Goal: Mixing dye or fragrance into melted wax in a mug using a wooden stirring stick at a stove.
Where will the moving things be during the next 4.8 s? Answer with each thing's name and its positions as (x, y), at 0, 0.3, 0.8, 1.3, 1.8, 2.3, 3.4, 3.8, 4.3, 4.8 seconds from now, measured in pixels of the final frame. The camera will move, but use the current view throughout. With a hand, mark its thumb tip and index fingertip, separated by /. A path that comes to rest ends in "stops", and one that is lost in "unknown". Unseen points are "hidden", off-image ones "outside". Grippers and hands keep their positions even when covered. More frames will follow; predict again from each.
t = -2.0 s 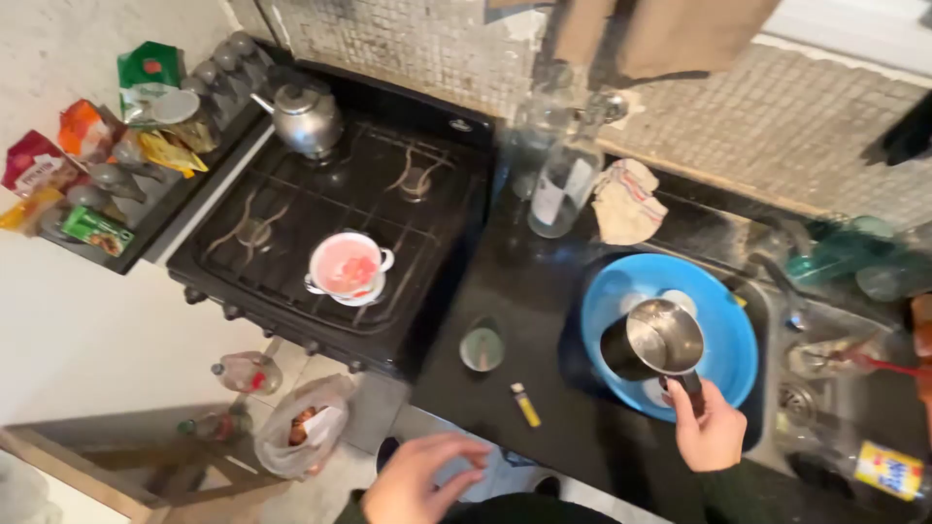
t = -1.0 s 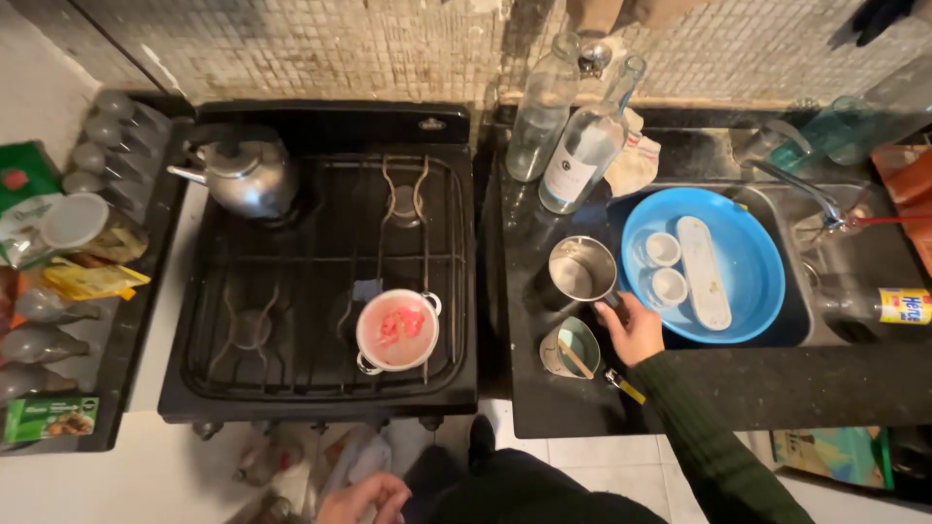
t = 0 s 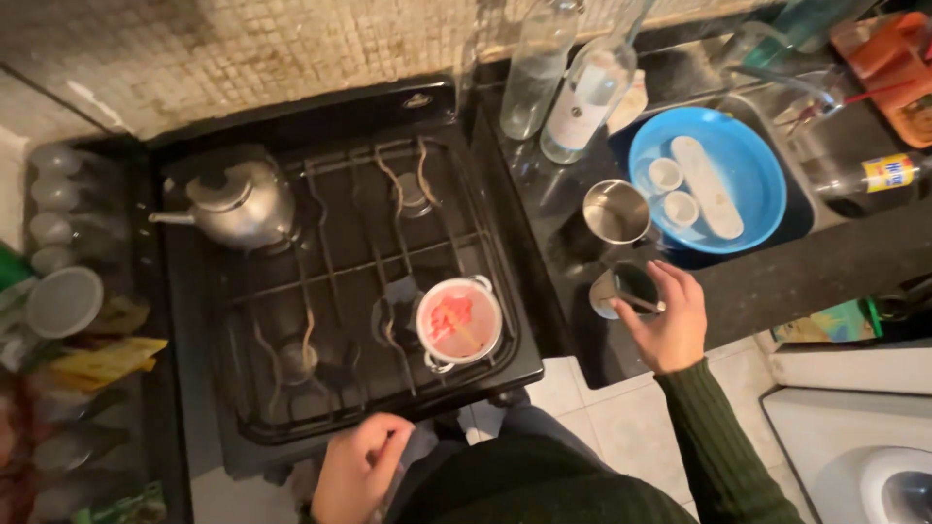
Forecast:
wooden stirring stick: (463, 330) (463, 330) (468, 330) (474, 329) (469, 339) (463, 341) (458, 331) (460, 326) (458, 325) (480, 301)
left hand: (404, 440)/(407, 436) (415, 394)/(418, 397) (436, 376)/(439, 379) (450, 370)/(456, 383) stops
right hand: (617, 305)/(651, 266) (506, 349)/(503, 339) (467, 335)/(481, 330) (497, 330)/(496, 330) (480, 336)/(481, 330) (479, 344)/(485, 344) (463, 344)/(474, 348) (476, 337)/(473, 336) (477, 332)/(477, 328) (512, 313)/(508, 308)

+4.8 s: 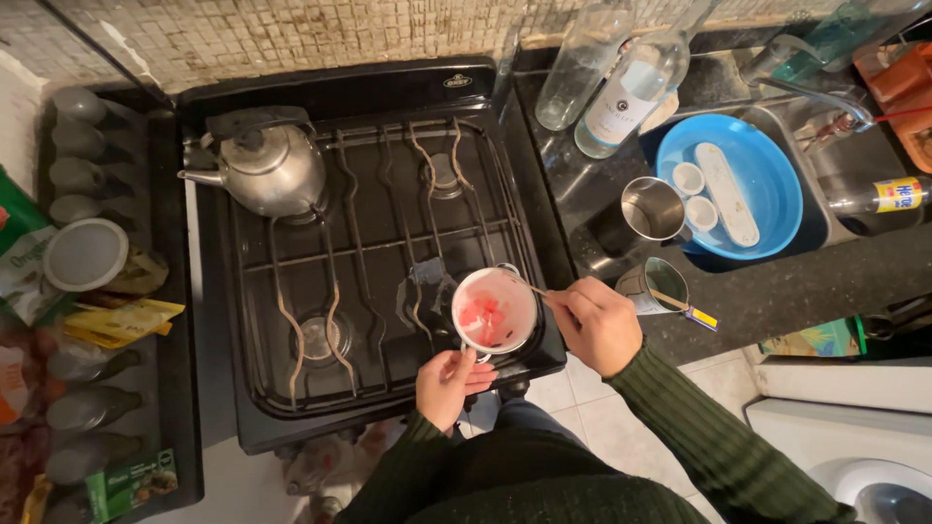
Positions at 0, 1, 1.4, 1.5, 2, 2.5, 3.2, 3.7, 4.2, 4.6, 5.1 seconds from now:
small white two-handled pot: (494, 310) (492, 314) (495, 326) stops
wooden stirring stick: (526, 285) (513, 334) (500, 325) (497, 332) (501, 328) (501, 339) (495, 345) (515, 346) (496, 340) (499, 336) (509, 339)
right hand: (556, 301)/(554, 295) (530, 336)/(523, 331) (521, 336)/(514, 325) (519, 342)/(512, 335) (513, 342)/(508, 335) (523, 347)/(523, 344) (510, 358)/(506, 350) (533, 352)/(532, 348) (517, 355)/(507, 348) (523, 344)/(518, 336) (535, 353)/(527, 348)

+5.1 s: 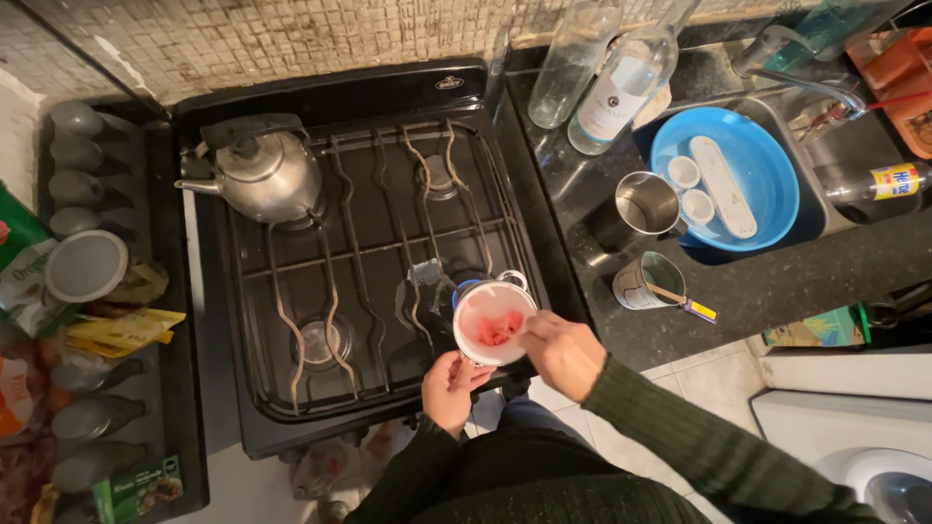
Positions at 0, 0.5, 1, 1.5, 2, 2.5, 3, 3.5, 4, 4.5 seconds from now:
wooden stirring stick: (505, 333) (506, 333) (491, 322) (499, 332) (496, 337) (500, 332) (502, 336) (491, 319) (500, 320) (501, 332)
right hand: (532, 346)/(524, 341) (533, 346)/(530, 341) (512, 334)/(510, 330) (530, 338)/(529, 333) (518, 346)/(515, 340) (522, 343)/(515, 336) (517, 346)/(520, 347) (509, 328)/(509, 327) (520, 338)/(513, 331) (524, 349)/(516, 342)

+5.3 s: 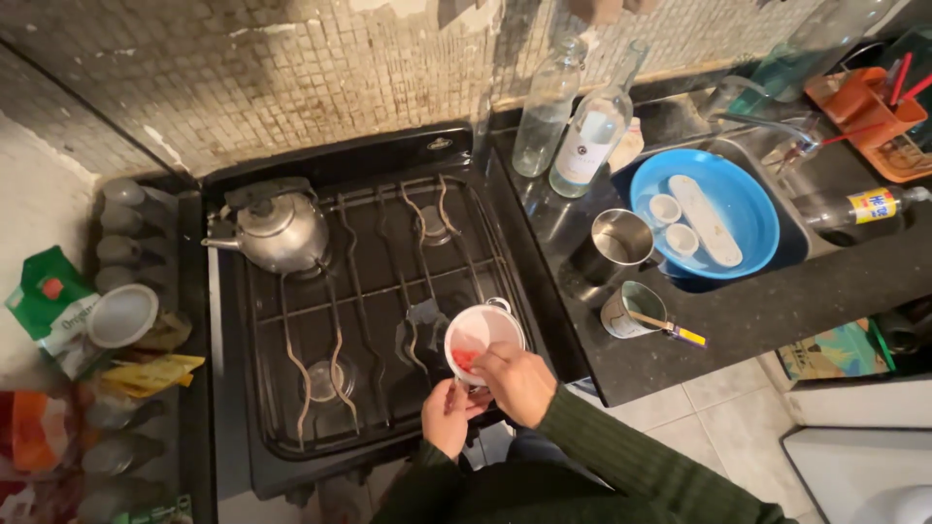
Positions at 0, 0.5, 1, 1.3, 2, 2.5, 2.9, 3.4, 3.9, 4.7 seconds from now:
small white two-handled pot: (484, 344) (483, 350) (491, 349) (486, 349) (485, 347) (482, 348) (484, 343) (517, 351) (536, 347) (761, 282)
wooden stirring stick: (469, 364) (498, 353) (495, 352) (510, 351) (503, 362) (483, 362) (500, 351) (643, 314) (769, 327) (882, 269)
left hand: (463, 389)/(467, 383) (465, 389)/(471, 385) (475, 394)/(478, 384) (472, 394)/(474, 383) (472, 391)/(477, 382) (472, 390)/(477, 383) (476, 389)/(478, 378) (527, 409)/(529, 401) (556, 403)/(557, 388) (765, 337)/(761, 333)
right hand: (486, 380)/(478, 367) (512, 357)/(500, 349) (514, 360)/(503, 354) (532, 358)/(521, 352) (517, 368)/(509, 361) (502, 373)/(493, 365) (517, 370)/(505, 359) (655, 328)/(643, 314) (791, 353)/(784, 339) (895, 262)/(894, 259)

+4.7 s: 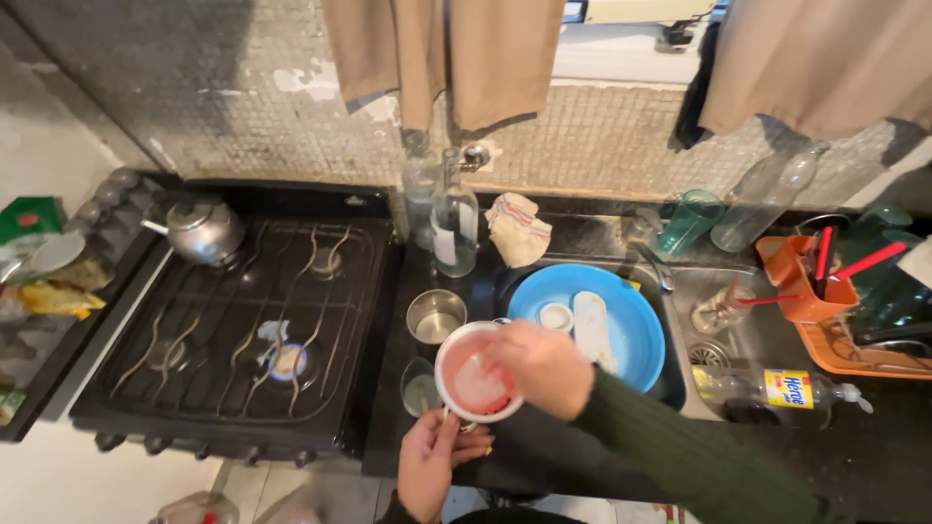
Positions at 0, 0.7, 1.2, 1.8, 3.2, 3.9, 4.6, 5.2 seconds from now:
wooden stirring stick: (479, 365) (495, 383) (481, 376) (485, 341) (478, 329) (491, 319) (498, 321) (503, 322)
left hand: (452, 417)/(466, 418) (459, 407)/(471, 407) (458, 404)/(470, 403) (455, 402)/(466, 403) stops
right hand: (500, 367)/(489, 360) (517, 394)/(505, 390) (499, 396)/(482, 389) (517, 354)/(508, 343) (516, 321)/(509, 320) (529, 317)/(521, 315) (528, 325)/(520, 319) (525, 328)/(518, 323)

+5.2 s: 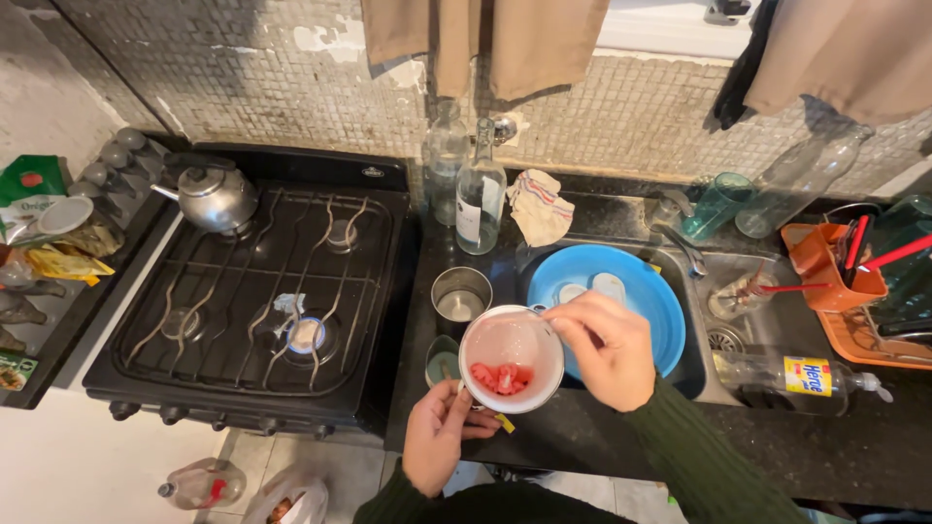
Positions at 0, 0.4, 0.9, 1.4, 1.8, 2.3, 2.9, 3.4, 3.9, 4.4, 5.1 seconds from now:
small white two-handled pot: (511, 360) (491, 358) (364, 341) (314, 338) (315, 338) (320, 340) stops
wooden stirring stick: (527, 320) (481, 345) (327, 304) (274, 340) (273, 336) (273, 341) (288, 339) (281, 314) (286, 314) (289, 331) (289, 332)
left hand: (466, 392)/(480, 391) (450, 395)/(463, 394) (326, 383)/(343, 378) (279, 371)/(297, 368) (281, 367)/(296, 362) (284, 368)/(298, 364) stops
right hand: (551, 328)/(543, 322) (509, 352)/(497, 344) (362, 316)/(350, 306) (286, 340)/(284, 336) (284, 341)/(279, 336) (283, 348)/(278, 342) (301, 346)/(297, 339) (291, 329)/(283, 316) (298, 324)/(292, 315) (305, 341)/(299, 334) (302, 340)/(299, 332)

